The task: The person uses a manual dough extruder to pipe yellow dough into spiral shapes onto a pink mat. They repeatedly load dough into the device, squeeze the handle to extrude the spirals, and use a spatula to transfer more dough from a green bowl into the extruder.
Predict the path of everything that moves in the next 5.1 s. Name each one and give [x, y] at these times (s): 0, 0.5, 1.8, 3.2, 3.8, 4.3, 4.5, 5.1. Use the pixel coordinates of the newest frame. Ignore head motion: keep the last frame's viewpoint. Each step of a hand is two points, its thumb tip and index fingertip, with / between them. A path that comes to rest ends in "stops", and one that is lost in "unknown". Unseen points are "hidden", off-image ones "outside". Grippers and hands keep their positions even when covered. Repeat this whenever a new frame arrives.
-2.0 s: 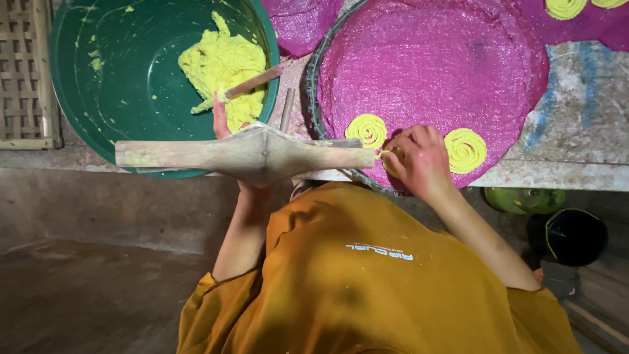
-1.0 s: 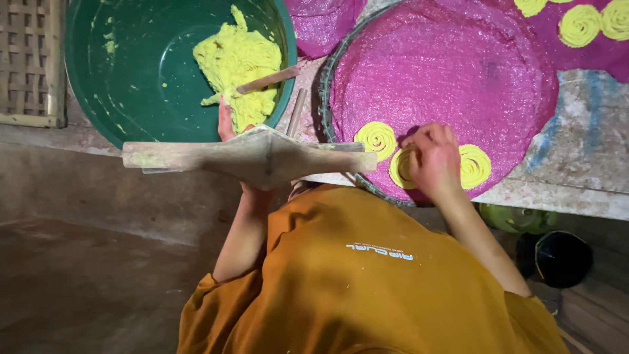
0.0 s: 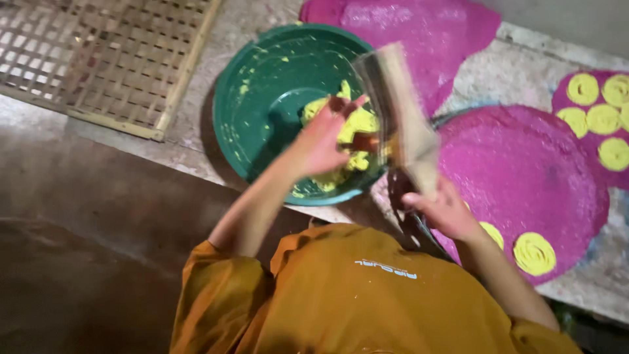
wooden dough extruder: [401, 128] [489, 143] [543, 203] [509, 176] [521, 175] [512, 197] [530, 183] [494, 152]
round tray with pink mat: [511, 192] [511, 192] [503, 171] [516, 172] stops
left hand: [354, 147]/[356, 103] [327, 121]/[342, 96] [455, 183]/[433, 140] [451, 99]/[467, 121] [464, 98]/[480, 119] [453, 121]/[467, 140] [472, 110]/[486, 129] [440, 77]/[451, 96]
right hand: [407, 196]/[407, 171] [464, 201]/[456, 190] [575, 242]/[529, 243] [541, 196]/[531, 209] [556, 195]/[549, 217] [552, 219]/[547, 251] [571, 207]/[562, 227] [527, 172]/[517, 182]

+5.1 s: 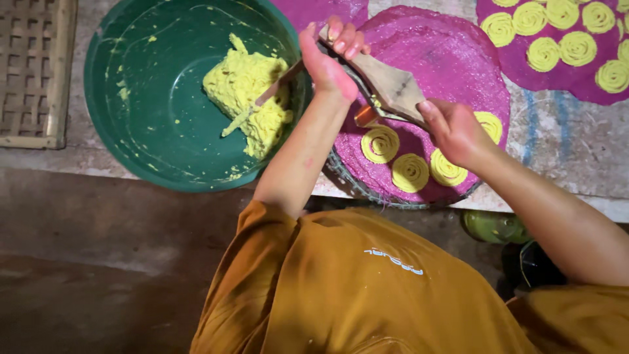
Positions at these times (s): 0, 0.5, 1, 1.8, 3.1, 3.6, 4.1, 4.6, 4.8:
wooden dough extruder: [390, 90] [396, 95] [418, 89] [491, 137] [279, 259] [177, 131] [144, 141] [139, 133] [134, 133]
left hand: [315, 19]/[332, 39] [353, 114]/[354, 92] [350, 156]/[354, 148] [351, 167]/[349, 158] [266, 256]/[276, 242] [175, 183]/[205, 170] [163, 143]/[128, 125] [167, 134]/[121, 117] [160, 131]/[114, 114]
right hand: [425, 104]/[423, 117] [430, 112]/[435, 134] [450, 112]/[441, 137] [515, 179]/[474, 177] [352, 291]/[367, 254] [242, 45]/[204, 39] [261, 91]/[249, 88] [250, 111]/[251, 105] [272, 124]/[273, 121]

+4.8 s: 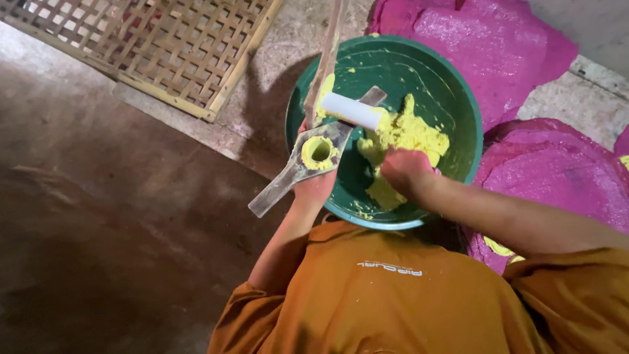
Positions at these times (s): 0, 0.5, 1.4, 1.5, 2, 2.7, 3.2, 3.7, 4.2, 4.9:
wooden dough extruder: [320, 138] [344, 128] [360, 132] [364, 129] [358, 128] [358, 112] [338, 107] [323, 90] [339, 74] [492, 188]
wooden spatula: hidden [432, 177] [426, 151] [411, 145] [392, 148] [380, 143] [392, 132] [380, 109] [389, 113] [403, 143]
scoop of yellow dough: hidden [397, 172] [365, 151] [372, 147] [362, 145] [362, 130] [341, 126] [331, 111] [358, 89] [451, 170]
left hand: [340, 145]/[316, 117] [353, 142]/[329, 96] [365, 142]/[362, 113] [359, 120]/[370, 109] [362, 147]/[357, 96] [362, 139]/[363, 93] [343, 119]/[327, 56] [338, 101]/[311, 64] [356, 98]/[342, 62] [441, 221]/[470, 207]
right hand: [397, 174]/[396, 172] [467, 183]/[452, 177] [482, 161]/[457, 149] [452, 158]/[423, 141] [433, 168]/[433, 157] [409, 154]/[401, 143] [451, 155]/[420, 135] [402, 146]/[391, 101] [396, 133]/[392, 101] [568, 175]/[576, 114]

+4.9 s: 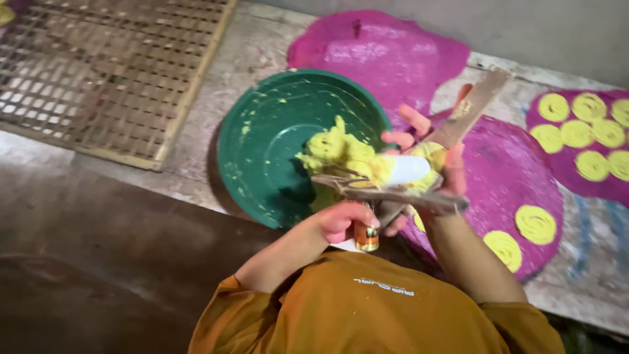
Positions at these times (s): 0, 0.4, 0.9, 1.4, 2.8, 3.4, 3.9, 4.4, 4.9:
wooden dough extruder: [398, 182] [428, 252] [484, 220] [605, 242] [496, 229] [470, 212] [475, 210] [491, 214] [468, 221]
wooden spatula: [324, 162] [334, 173] stops
left hand: [370, 223]/[396, 204] [406, 224]/[421, 221] [437, 215]/[442, 202] [407, 167]/[405, 160] [433, 171]/[454, 161] [408, 151]/[424, 152] [412, 145]/[429, 148] [423, 152]/[444, 153] [400, 153]/[420, 157]
right hand: [437, 154]/[437, 104] [462, 284]/[481, 261] [506, 300]/[468, 241] [566, 298]/[556, 249] [537, 254]/[506, 281] [509, 241]/[496, 253] [505, 238]/[496, 254] [527, 243]/[515, 265] [504, 250]/[496, 283]

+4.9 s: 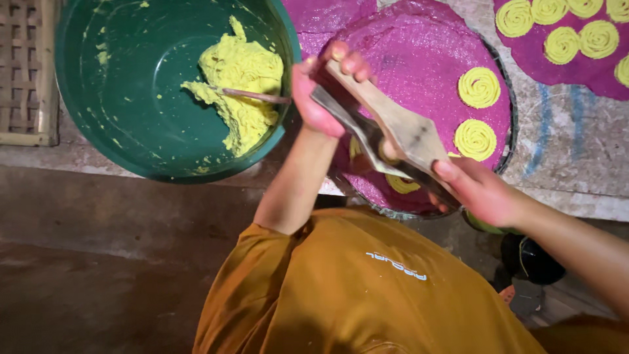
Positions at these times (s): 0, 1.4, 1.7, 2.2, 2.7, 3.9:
wooden dough extruder: [401, 138] [417, 101] [424, 97] [476, 108] [520, 138] [472, 104]
left hand: [311, 59]/[336, 60] [335, 11]/[375, 22] [365, 109]/[371, 89] [347, 146]/[354, 132] [340, 165]/[356, 143] [400, 20]/[426, 39]
right hand: [441, 165]/[434, 198] [446, 130]/[431, 128] [458, 130]/[440, 136] [505, 153]/[456, 138] [536, 190]/[477, 167] [504, 132]/[489, 146]

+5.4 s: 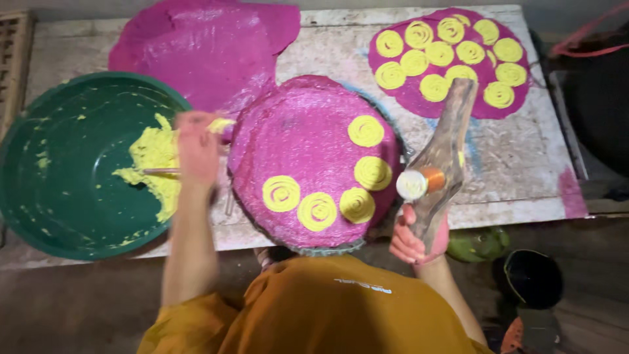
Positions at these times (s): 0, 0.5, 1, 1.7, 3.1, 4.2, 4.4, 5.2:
wooden dough extruder: [435, 172] [428, 176] [394, 177] [327, 146] [312, 142] [307, 124] [297, 138] [377, 128]
left hand: [214, 134]/[218, 116] [403, 224]/[436, 195] [360, 228]/[352, 223] [225, 108]/[268, 75] [218, 121]/[243, 124] [219, 96]/[243, 100] [205, 114]/[228, 118] [326, 122]/[338, 120]
right hand: [444, 193]/[413, 221] [424, 209]/[415, 243] [395, 208]/[378, 243] [374, 151]/[368, 182] [345, 144]/[361, 161] [337, 129]/[348, 138] [327, 144]/[333, 153] [412, 136]/[421, 156]

